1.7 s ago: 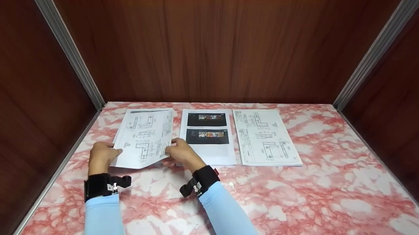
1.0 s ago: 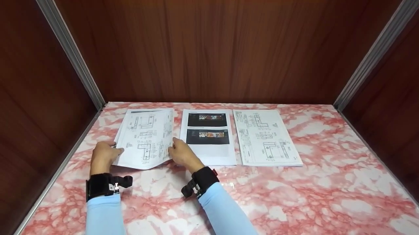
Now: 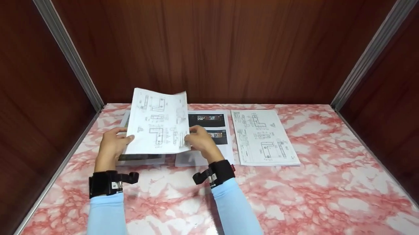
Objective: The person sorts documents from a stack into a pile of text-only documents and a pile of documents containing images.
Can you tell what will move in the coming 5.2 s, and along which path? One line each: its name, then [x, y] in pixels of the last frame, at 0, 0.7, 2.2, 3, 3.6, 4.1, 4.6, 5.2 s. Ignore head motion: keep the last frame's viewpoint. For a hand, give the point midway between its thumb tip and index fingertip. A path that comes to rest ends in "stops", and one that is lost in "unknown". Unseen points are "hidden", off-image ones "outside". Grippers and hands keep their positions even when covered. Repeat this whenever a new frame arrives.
technical drawing sheet: [158, 123] [201, 112] [271, 126] [268, 133] stops
left hand: [136, 131] [178, 119] [244, 132] [247, 139] stops
right hand: [189, 133] [230, 124] [294, 134] [292, 139] [295, 141] [298, 139] stops

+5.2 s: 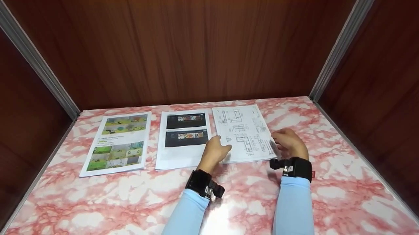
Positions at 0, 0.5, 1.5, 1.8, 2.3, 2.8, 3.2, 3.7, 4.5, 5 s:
left hand: [228, 139] [227, 132] [199, 117] [156, 116] [109, 131] [99, 143] [98, 149] [99, 151] [94, 154] [96, 158]
right hand: [275, 132] [278, 126] [243, 106] [202, 109] [154, 132] [147, 145] [146, 149] [144, 154] [148, 150] [152, 153]

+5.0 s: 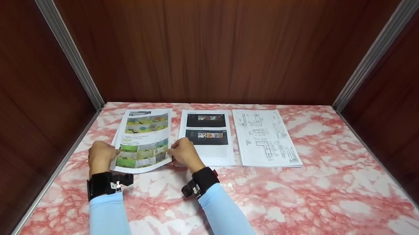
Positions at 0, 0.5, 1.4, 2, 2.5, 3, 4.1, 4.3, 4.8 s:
sheet with green picture grids: [144, 140] [146, 134] [181, 119] [202, 123] [205, 128] [206, 134] [206, 137] stops
left hand: [120, 149] [123, 144] [155, 127] [178, 130] [183, 134] [183, 138] [181, 138] [180, 137] [178, 128]
right hand: [173, 149] [178, 143] [209, 132] [228, 130] [233, 134] [234, 139] [236, 141] [238, 139] [239, 134]

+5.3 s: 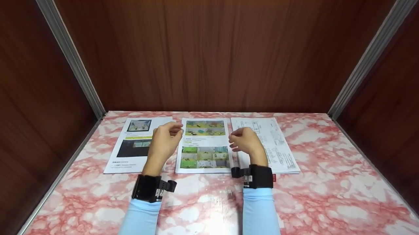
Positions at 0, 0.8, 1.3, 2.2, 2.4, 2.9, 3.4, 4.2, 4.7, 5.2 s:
sheet with two dark photos and yellow highlight: [139, 144] [139, 144] [139, 144] [139, 144] [142, 140] [143, 140] [140, 142] [141, 146] [141, 141] [145, 131]
left hand: [186, 126] [156, 117] [115, 123] [117, 146] [118, 148] [118, 147] [115, 148] [123, 157] [123, 155] [127, 144]
right hand: [233, 135] [208, 125] [181, 129] [166, 153] [166, 155] [166, 155] [166, 148] [175, 150] [177, 148] [183, 140]

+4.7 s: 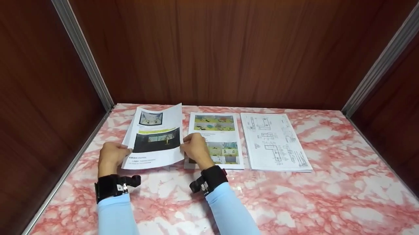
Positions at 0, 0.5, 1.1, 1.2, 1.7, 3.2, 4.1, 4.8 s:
sheet with two dark photos and yellow highlight: [156, 137] [161, 127] [173, 114] [178, 111] [196, 106] [215, 126] [215, 135] [216, 140]
left hand: [132, 148] [136, 138] [146, 126] [151, 123] [170, 118] [194, 132] [194, 139] [192, 144]
right hand: [186, 142] [192, 135] [206, 123] [211, 121] [228, 118] [243, 135] [243, 142] [245, 146]

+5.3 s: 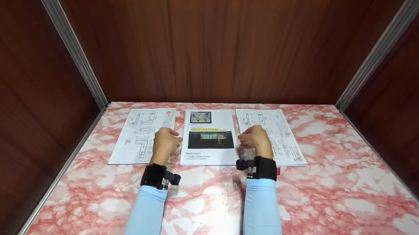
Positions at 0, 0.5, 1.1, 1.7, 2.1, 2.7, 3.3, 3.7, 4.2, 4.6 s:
technical drawing sheet with red stamp: [143, 135] [143, 135] [143, 135] [143, 135] [141, 133] [138, 138] [136, 139] [132, 140] stops
left hand: [183, 135] [176, 123] [139, 123] [122, 143] [122, 142] [116, 152] [114, 154] [113, 149] [114, 153] [117, 152]
right hand: [243, 135] [219, 128] [182, 136] [171, 148] [170, 147] [169, 146] [169, 146] [165, 146] [167, 149] [162, 151]

